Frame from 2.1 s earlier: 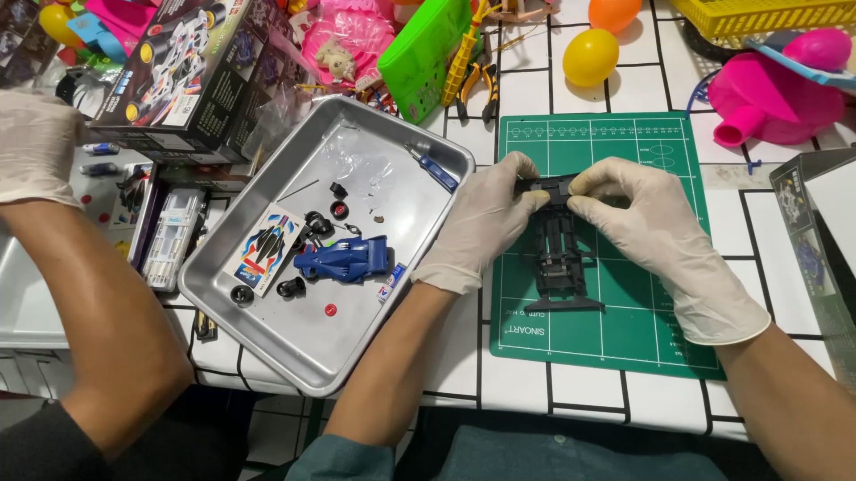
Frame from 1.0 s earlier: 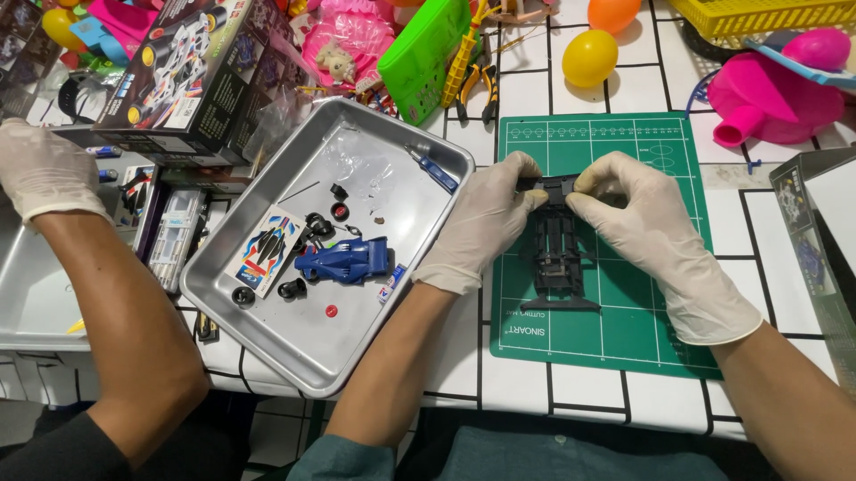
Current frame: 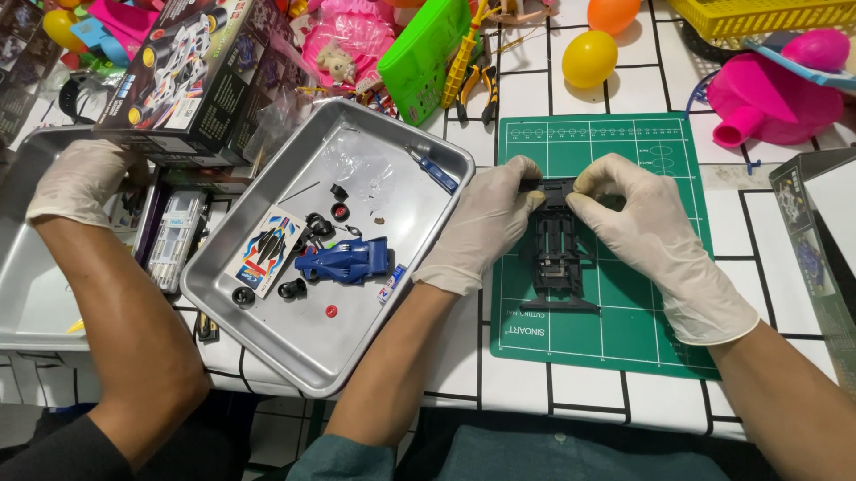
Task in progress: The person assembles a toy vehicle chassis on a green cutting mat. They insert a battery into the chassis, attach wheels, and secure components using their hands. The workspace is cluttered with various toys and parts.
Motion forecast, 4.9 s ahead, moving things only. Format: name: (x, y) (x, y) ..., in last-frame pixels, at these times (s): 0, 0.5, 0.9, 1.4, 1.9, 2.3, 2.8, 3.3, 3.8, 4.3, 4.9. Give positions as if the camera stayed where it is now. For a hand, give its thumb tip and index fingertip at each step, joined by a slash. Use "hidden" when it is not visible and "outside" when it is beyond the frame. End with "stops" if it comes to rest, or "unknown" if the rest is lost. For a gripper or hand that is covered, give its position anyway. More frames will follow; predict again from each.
black toy car chassis: (556, 247) (557, 247) (557, 249) (555, 250) (556, 251) (553, 253) (553, 250) (554, 250) (559, 279) stops
small silver motor: hidden hidden hidden hidden hidden hidden (642, 241) (642, 241) (628, 222) (634, 217) (622, 216)
left hand: (536, 196)/(542, 176) (536, 195)/(542, 178) (536, 197)/(540, 181) (537, 200)/(531, 185) (535, 198)/(530, 185) (535, 203)/(523, 191) (531, 185)/(525, 186) (539, 187)/(529, 188) (594, 210)/(621, 201) (620, 217)/(631, 195) (635, 234)/(636, 180)
right hand: (570, 197)/(574, 187) (570, 197)/(572, 188) (573, 198)/(569, 187) (572, 204)/(562, 193) (573, 200)/(565, 190) (574, 206)/(564, 197) (655, 223)/(650, 207) (640, 255)/(625, 224) (634, 240)/(627, 204) (641, 234)/(638, 190) (637, 223)/(652, 177)

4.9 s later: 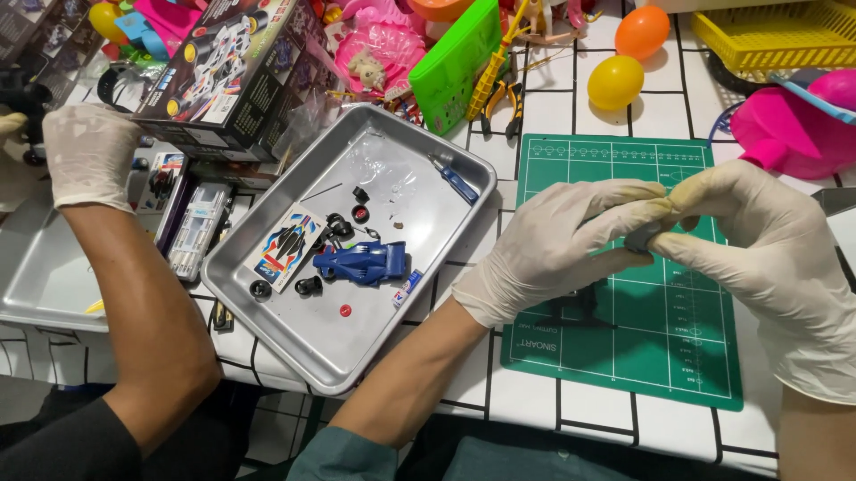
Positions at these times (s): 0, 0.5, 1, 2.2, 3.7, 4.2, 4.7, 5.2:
black toy car chassis: (575, 302) (575, 302) (575, 302) (571, 263) stops
small silver motor: (643, 235) (638, 225) (650, 214) (576, 281) (564, 289) (563, 290) (572, 283) hidden
left hand: (655, 253)/(661, 200) (643, 255)/(646, 185) (640, 232)/(642, 205) (558, 273)/(563, 267) (555, 286)/(549, 278) (544, 284)/(548, 283) (563, 290)/(556, 274) (555, 283)/(545, 276)
right hand: (657, 243)/(675, 199) (655, 232)/(671, 180) (659, 226)/(655, 191) (583, 294)/(573, 285) (573, 300)/(575, 293) (570, 297)/(575, 296) (584, 294)/(576, 276) (572, 298)/(576, 284)

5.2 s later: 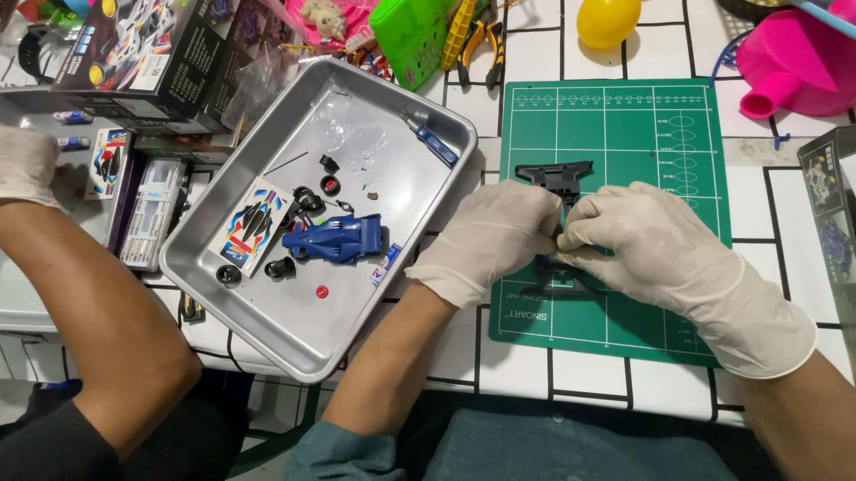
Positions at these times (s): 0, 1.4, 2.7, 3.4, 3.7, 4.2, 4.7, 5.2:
black toy car chassis: (559, 227) (558, 185) (555, 233) stops
colorful sticker sheet: (254, 226) (254, 226) (258, 220) (255, 158) (301, 135) (313, 149) stops
blue toy car body: (334, 239) (334, 239) (334, 239) (334, 239) (334, 239) (342, 240) (263, 189) (244, 206)
left hand: (544, 248)/(533, 242) (556, 223)/(552, 235) (265, 245)/(262, 197) (235, 161)/(246, 143) (289, 112)/(301, 104) (332, 284)/(345, 219) (276, 220)/(269, 168) (248, 233)/(232, 203)
right hand: (562, 264)/(567, 249) (564, 250)/(590, 246) (564, 266)/(562, 252) stops

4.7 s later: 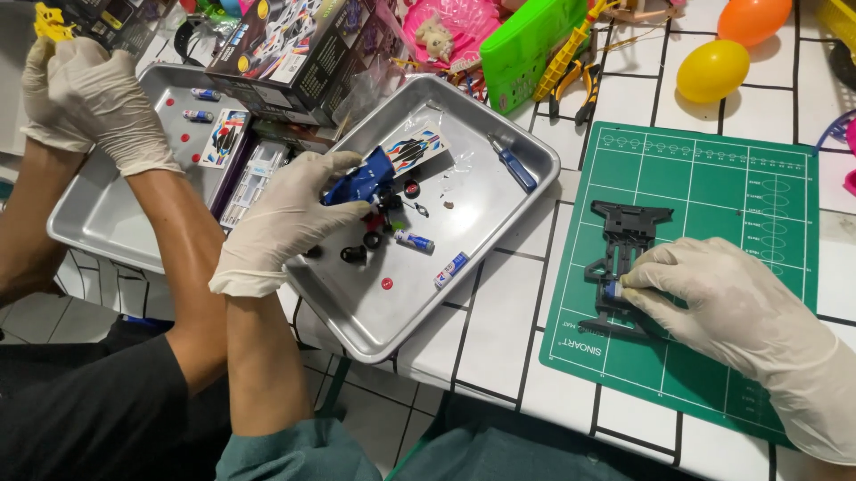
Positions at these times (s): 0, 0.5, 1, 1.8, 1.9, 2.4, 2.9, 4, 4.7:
blue toy car body: (361, 180) (337, 193) (336, 202) (333, 216) stops
blue and silver battery: (415, 242) (415, 242) (415, 242) (428, 233) (432, 224) (436, 211) stops
left hand: (366, 209)/(368, 163) (334, 217)/(325, 189) (394, 232)/(401, 223) (399, 226)/(398, 219) (397, 215)/(399, 206) (372, 194)/(373, 205) (393, 186)/(394, 191) (615, 233)/(625, 228) (693, 278)/(691, 271)
right hand: (624, 306)/(626, 290) (624, 305)/(626, 289) (624, 306)/(626, 292) (623, 302)/(626, 289) (624, 302)/(625, 288) (623, 303)/(627, 292) (625, 302)/(629, 292) (649, 286)/(663, 230) (770, 205)/(766, 188)

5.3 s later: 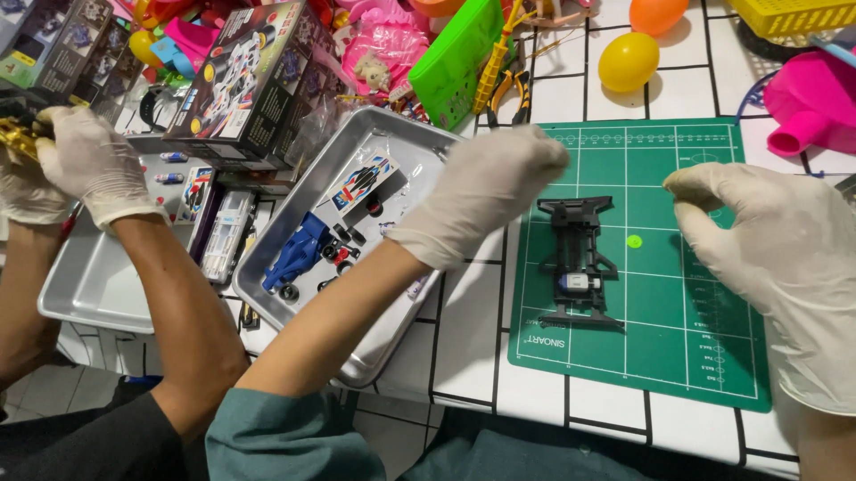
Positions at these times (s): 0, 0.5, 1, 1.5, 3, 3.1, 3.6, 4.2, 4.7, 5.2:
colorful sticker sheet: (362, 182) (362, 182) (381, 155) (381, 149) (379, 166) stops
left hand: (569, 161)/(562, 169) (345, 218)/(353, 206) (348, 180)/(390, 167) (375, 174)/(384, 136) (613, 175)/(630, 144) (618, 178)/(635, 151) (629, 179)/(639, 150) (627, 179)/(637, 151) (626, 179)/(639, 153) (624, 184)/(632, 161)
right hand: (684, 196)/(672, 178) (660, 220)/(654, 211) (657, 227)/(651, 214) (657, 231)/(650, 219) (648, 184)/(641, 173) (655, 182)/(648, 170) (651, 177)/(644, 182) (654, 177)/(644, 184) (653, 179)/(643, 184) (647, 179)/(633, 183)

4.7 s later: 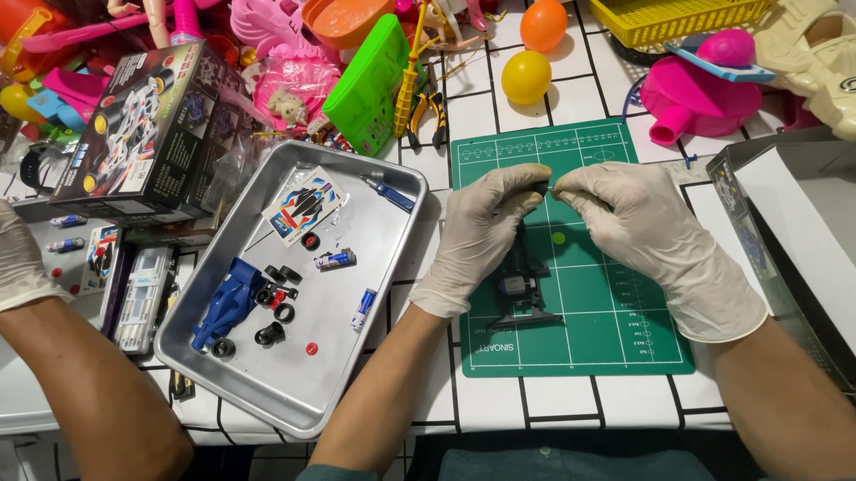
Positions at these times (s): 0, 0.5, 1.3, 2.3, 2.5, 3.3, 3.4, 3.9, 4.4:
left hand: (541, 189)/(546, 164) (540, 193)/(542, 171) (542, 187)/(539, 187) (540, 192)/(537, 194) (553, 199)/(549, 176) (553, 203)/(548, 177) (553, 204)/(549, 176) (549, 200)/(547, 180) (534, 189)/(535, 155)
right hand: (564, 185)/(556, 191) (558, 186)/(547, 191) (555, 189)/(542, 197) (554, 194)/(539, 201) (560, 190)/(547, 196) (560, 191)/(550, 197) (558, 190)/(547, 196) (556, 189)/(551, 198) (561, 179)/(558, 171)

